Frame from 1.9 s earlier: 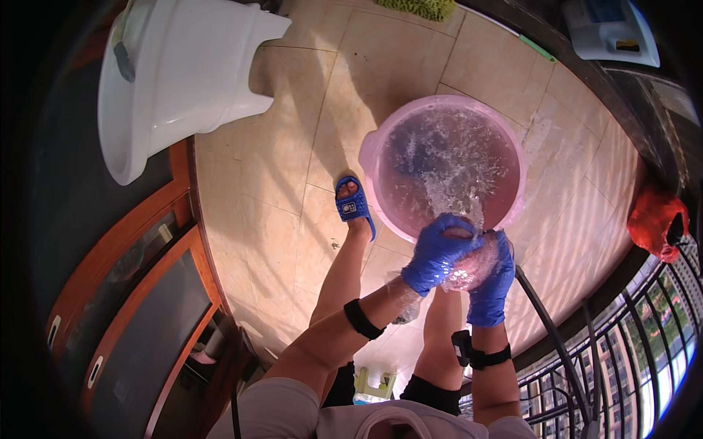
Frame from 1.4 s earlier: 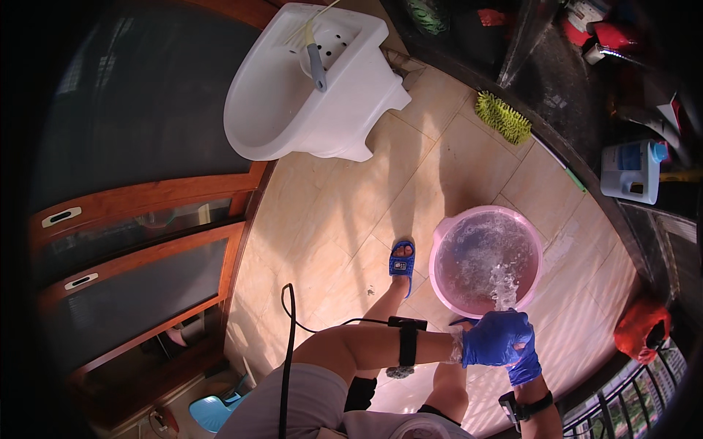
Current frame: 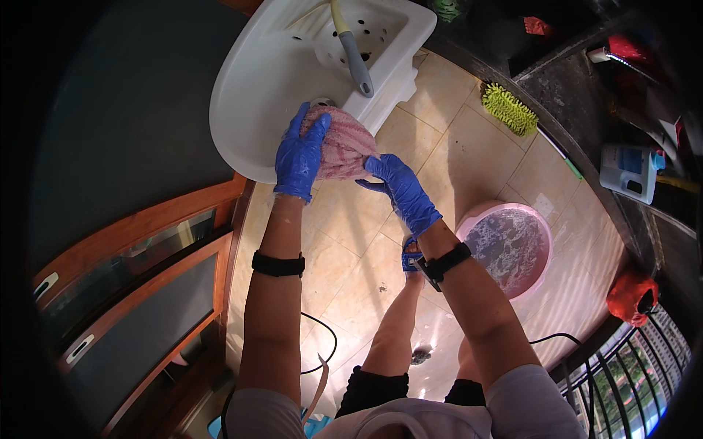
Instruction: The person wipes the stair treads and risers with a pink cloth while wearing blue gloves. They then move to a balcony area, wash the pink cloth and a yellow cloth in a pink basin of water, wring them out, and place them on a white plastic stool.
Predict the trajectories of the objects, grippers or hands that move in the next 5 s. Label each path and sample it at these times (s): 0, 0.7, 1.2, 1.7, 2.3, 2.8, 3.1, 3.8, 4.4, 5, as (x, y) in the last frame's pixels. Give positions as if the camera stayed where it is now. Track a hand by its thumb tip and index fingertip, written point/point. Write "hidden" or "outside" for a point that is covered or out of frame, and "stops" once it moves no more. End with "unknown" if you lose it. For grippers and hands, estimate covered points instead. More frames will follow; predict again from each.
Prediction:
pink cloth: (339, 144) (313, 138) (348, 144) stops
yellow-green cloth: hidden hidden hidden hidden (489, 270) (511, 272) (516, 252) (518, 270) (509, 264) (485, 276)
dark blue cloth: (480, 231) (480, 231) (480, 231) (480, 231) (479, 232) (493, 259) (511, 248) (514, 267) (501, 269) (499, 275)
left hand: (326, 115)/(310, 103) (309, 114)/(284, 92) (442, 255)/(439, 226) (473, 273)/(467, 258) (483, 235)/(470, 224) (496, 264)/(493, 257) (507, 295)/(510, 272) (507, 259)/(510, 259) (484, 262)/(490, 262) (494, 257)/(495, 257)
right hand: (374, 160)/(368, 160) (501, 253)/(512, 245) (457, 268)/(459, 262) (479, 247)/(472, 240) (509, 265)/(504, 263) (518, 271)/(516, 262) (505, 265)/(515, 256) (500, 288)/(510, 270) (497, 273)/(502, 268) (504, 264)/(506, 261)

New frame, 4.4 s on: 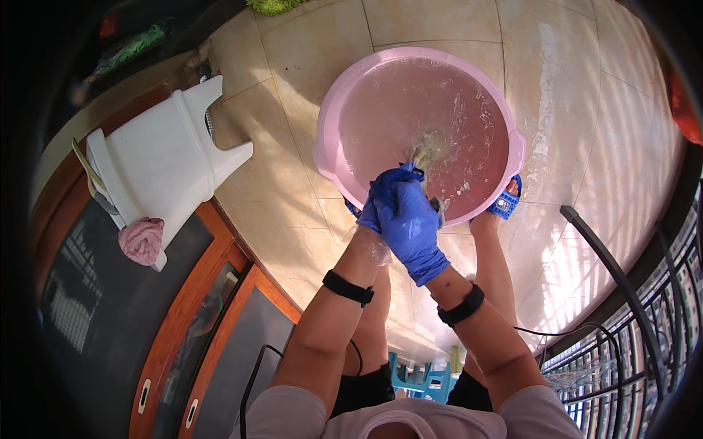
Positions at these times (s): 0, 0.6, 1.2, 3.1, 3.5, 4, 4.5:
yellow-green cloth: (425, 157) (390, 201) (403, 127) (421, 172) (433, 135) (417, 176) (404, 181)
dark blue cloth: (404, 178) (408, 189) (429, 166) (426, 187) (412, 156) (404, 212) (453, 207)
left hand: (390, 177)/(407, 168) (379, 171)/(390, 165) (425, 172)/(408, 155) (411, 187)/(425, 178) (387, 189)/(391, 181) (383, 153)/(424, 155) (410, 200)/(427, 182)
right hand: (381, 197)/(388, 184) (415, 163)/(423, 154) (454, 160)/(459, 131) (434, 156)/(438, 148) (454, 163)/(450, 145) (423, 224)/(414, 211) (475, 174)/(462, 151)

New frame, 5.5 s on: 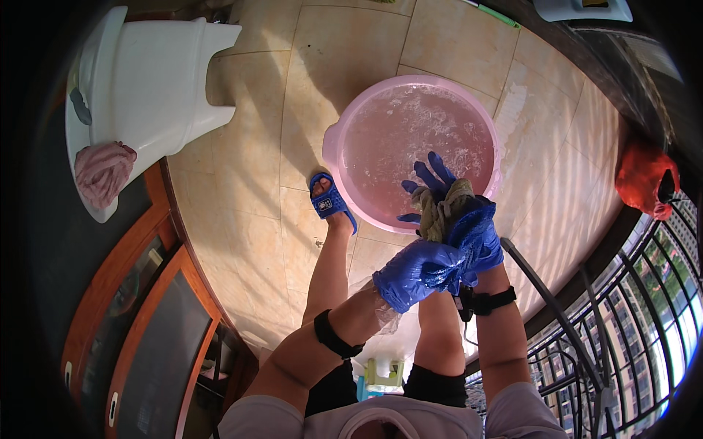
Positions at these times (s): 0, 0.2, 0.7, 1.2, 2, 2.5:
yellow-green cloth: (440, 209) (442, 216) (425, 189) (263, 189) (72, 215) (115, 151)
dark blue cloth: (470, 236) (468, 245) (420, 220) (287, 221) (96, 228) (127, 174)
left hand: (446, 251)/(467, 248) (437, 264)/(460, 260) (445, 252)/(437, 226) (431, 198)/(420, 181) (72, 209)/(70, 202) (85, 174)/(97, 158)
right hand: (466, 182)/(433, 159) (464, 195)/(426, 163) (410, 204)/(410, 198) (407, 165)/(413, 165) (107, 202)/(101, 187) (142, 166)/(143, 123)

